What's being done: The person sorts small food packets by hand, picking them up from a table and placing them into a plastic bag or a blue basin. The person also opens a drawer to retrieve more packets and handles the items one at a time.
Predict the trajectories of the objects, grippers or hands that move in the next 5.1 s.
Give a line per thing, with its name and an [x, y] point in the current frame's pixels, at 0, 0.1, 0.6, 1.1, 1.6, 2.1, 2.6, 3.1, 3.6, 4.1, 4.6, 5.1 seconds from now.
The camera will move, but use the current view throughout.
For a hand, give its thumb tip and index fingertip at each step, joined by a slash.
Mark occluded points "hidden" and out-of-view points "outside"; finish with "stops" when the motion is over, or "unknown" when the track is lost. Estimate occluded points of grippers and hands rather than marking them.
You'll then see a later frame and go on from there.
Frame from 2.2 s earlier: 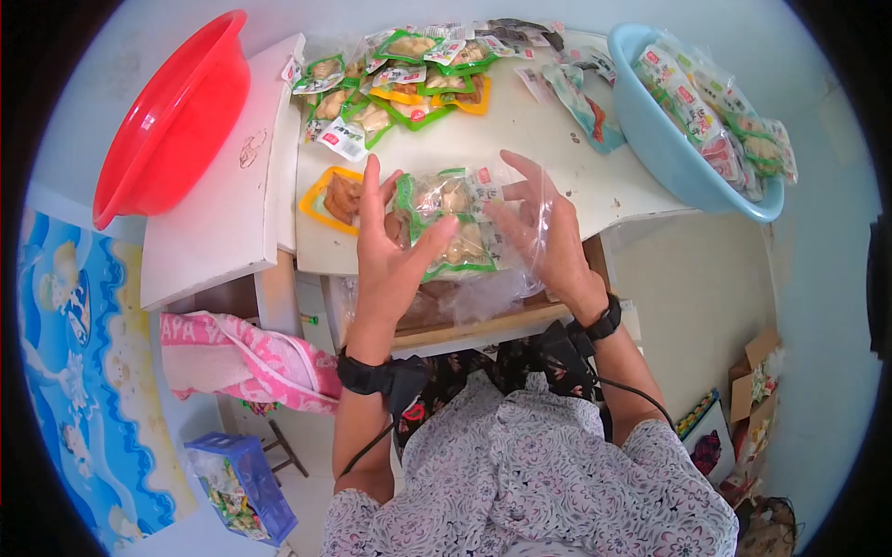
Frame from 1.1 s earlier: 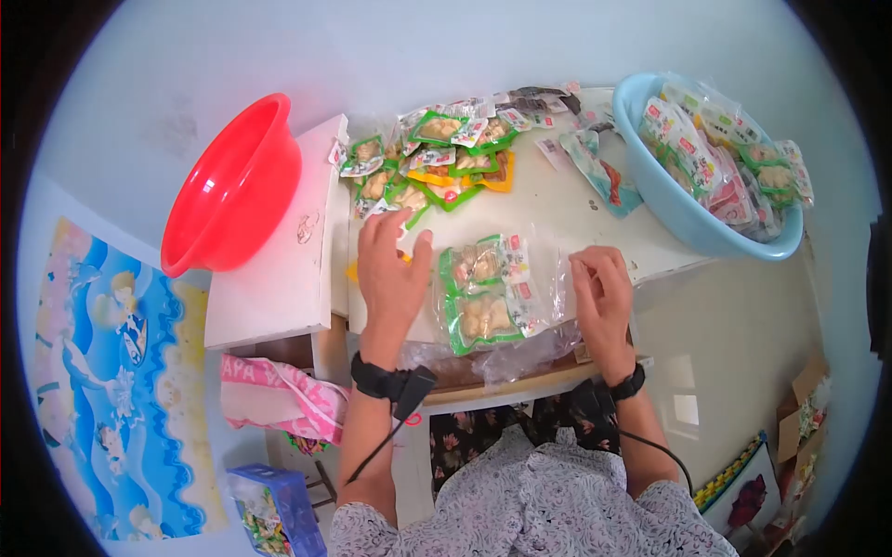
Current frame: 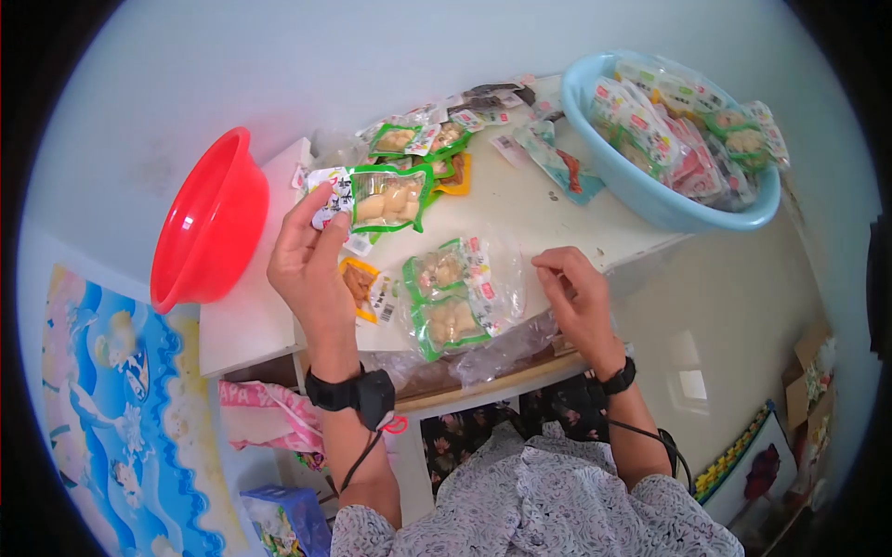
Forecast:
clear zip bag with snack packets: [460, 292] [460, 292] [460, 292] [465, 286] [456, 302] [479, 301] [466, 301] [469, 291] stops
green-edged snack packet: [374, 198] [385, 204] [577, 274] [578, 278] [501, 282] [488, 320] [445, 321] [454, 307] [454, 307] [454, 307] [454, 307] hidden
green-edged snack packet: [401, 139] [401, 139] [401, 139] [401, 139] [401, 139] [401, 139] [401, 139] [401, 139] [402, 138] [410, 120] [590, 273] [493, 378]
left hand: [339, 217]/[325, 190] [357, 237]/[339, 206] [575, 356]/[590, 348] [511, 316]/[485, 287] [531, 301]/[526, 297] [467, 346]/[392, 301] [459, 341]/[388, 293] [411, 277]/[387, 242] [418, 194]/[411, 165] [399, 142]/[379, 116] [563, 363]/[601, 333] [501, 453]/[526, 444]
right hand: [546, 274]/[543, 266] [566, 271]/[558, 268] [598, 314]/[563, 297] [604, 278]/[596, 268] [539, 282]/[528, 287] [527, 292]/[527, 295] [481, 298]/[489, 295] [559, 271]/[556, 268] [559, 285]/[555, 277] [557, 294]/[552, 283] [628, 317]/[588, 281] [538, 413]/[514, 398]

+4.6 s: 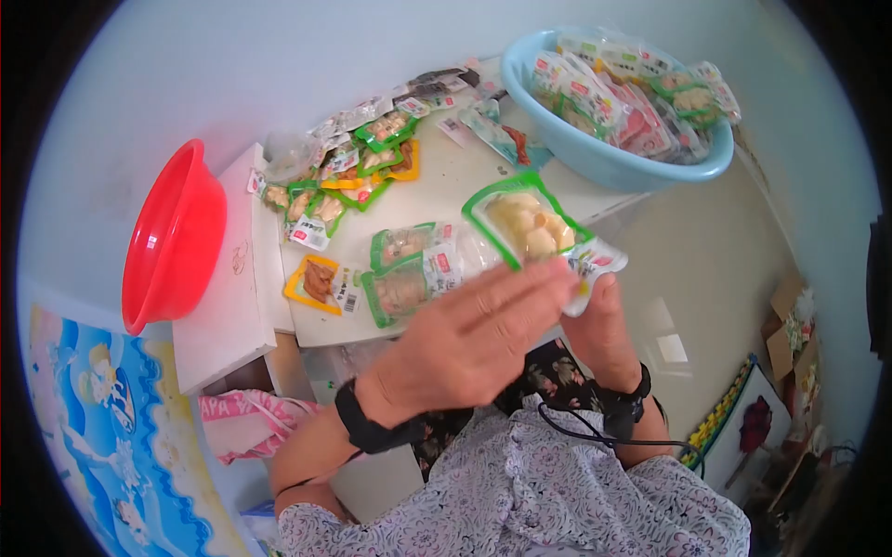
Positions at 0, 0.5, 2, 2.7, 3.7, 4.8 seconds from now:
clear zip bag with snack packets: [421, 267] [421, 267] [421, 267] [415, 269] [442, 270] [422, 248]
green-edged snack packet: [541, 234] [467, 352] [544, 276] [504, 261] [447, 253] [402, 243]
left hand: [522, 322]/[555, 285] [478, 426]/[502, 414] [460, 276]/[422, 237] [486, 300]/[449, 259] [400, 293]/[371, 262] [398, 309]/[385, 268]
right hand: [583, 270]/[540, 242] [506, 378]/[481, 367] [570, 276]/[546, 279] [530, 260]/[507, 269] [480, 258]/[481, 239] [445, 248]/[466, 204]

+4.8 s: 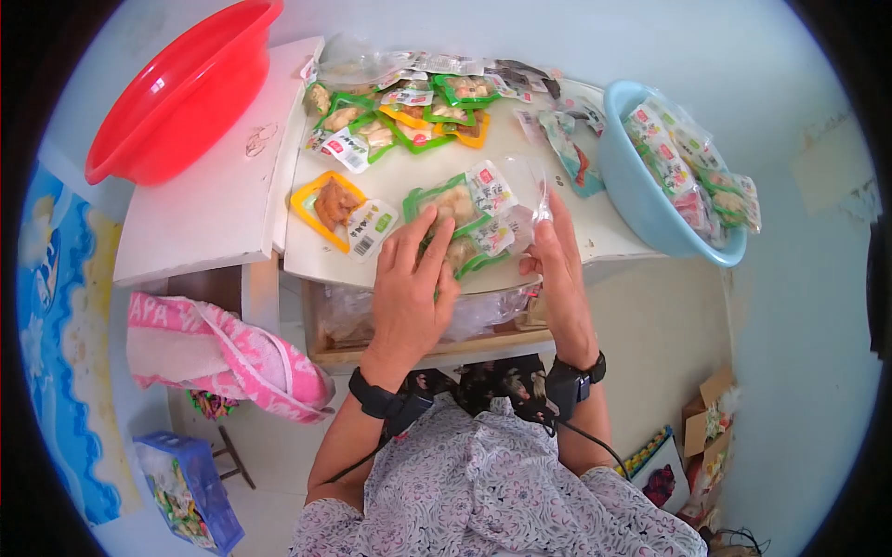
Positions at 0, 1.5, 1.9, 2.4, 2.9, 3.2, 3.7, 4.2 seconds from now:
clear zip bag with snack packets: [474, 217] [486, 215] [503, 245] [471, 197] [507, 169] [517, 165] [480, 199] [501, 250]
left hand: [437, 269]/[448, 220] [475, 269]/[459, 216] [491, 276]/[486, 228] [485, 249]/[462, 201] [527, 223]/[500, 179] [525, 202]/[503, 162] [463, 258]/[444, 198] [488, 277]/[478, 198]
right hand: [528, 228]/[545, 196] [515, 259]/[518, 192] [524, 262]/[525, 201] [530, 235]/[540, 193] [537, 227]/[535, 200] [544, 225]/[541, 201] [530, 254]/[540, 186] [512, 263]/[526, 195]

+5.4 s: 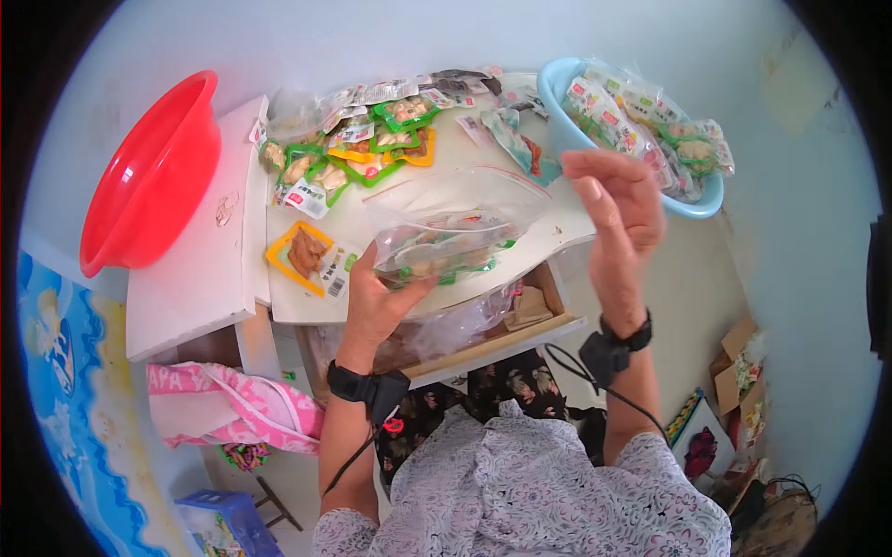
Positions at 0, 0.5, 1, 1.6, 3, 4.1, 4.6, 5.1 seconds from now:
clear zip bag with snack packets: [446, 240] [449, 250] [454, 238] [454, 248] [465, 245] [436, 226] [443, 231] [429, 220]
left hand: [431, 278]/[416, 233] [436, 286]/[420, 235] [433, 283]/[418, 233] [439, 280]/[423, 232] [436, 281]/[417, 244] [443, 271]/[418, 232] [434, 273]/[406, 216] [435, 266]/[403, 208]
right hand: [577, 188]/[589, 148] [483, 228]/[489, 221] [511, 211]/[515, 214] [506, 236]/[494, 224] [509, 276]/[483, 173] [449, 266]/[453, 220] [468, 263]/[454, 201] [471, 175]/[467, 164]

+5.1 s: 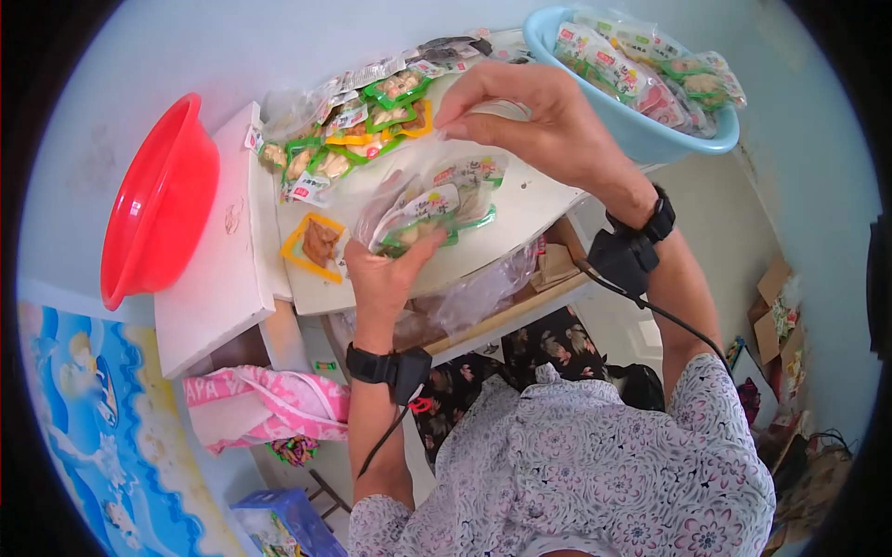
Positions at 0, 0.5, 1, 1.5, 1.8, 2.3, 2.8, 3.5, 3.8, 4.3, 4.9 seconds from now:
clear zip bag with snack packets: [425, 188] [417, 188] [416, 186] [444, 250] [421, 225] [416, 181] [443, 158] [459, 161] [462, 173] [440, 167] [421, 170]
left hand: [442, 235]/[402, 182] [445, 231]/[411, 192] [441, 233]/[408, 187] [454, 265]/[412, 202] [441, 253]/[416, 218] [431, 236]/[413, 204] [446, 219]/[425, 182] [462, 223]/[437, 172] [463, 233]/[448, 176] [446, 221]/[409, 177] [444, 230]/[419, 198]
right hand: [454, 133]/[448, 123] [425, 124]/[412, 103] [470, 240]/[473, 177] [488, 242]/[475, 199] [476, 242]/[472, 200] [480, 217]/[472, 190] [514, 179]/[494, 167] [527, 170]/[495, 156] [529, 177]/[494, 164] [509, 195]/[488, 164] [483, 197]/[490, 185]

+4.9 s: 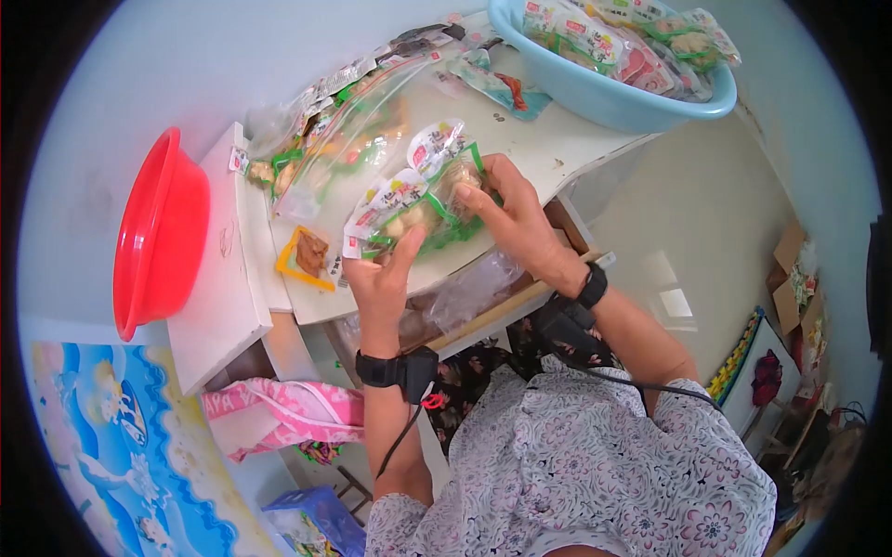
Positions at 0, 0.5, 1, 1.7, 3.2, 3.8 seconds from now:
clear zip bag with snack packets: [390, 174] [385, 176] [385, 180] [369, 163] [426, 190] [373, 182]
left hand: [420, 233]/[393, 202] [419, 240]/[385, 196] [404, 234]/[360, 187] [322, 174]/[331, 150] [383, 103]/[382, 80] [264, 203]/[265, 194]
right hand: [457, 193]/[466, 179] [469, 225]/[476, 173] [464, 217]/[473, 171] [387, 97]/[385, 98] [407, 87]/[405, 80] [428, 70]/[426, 72]

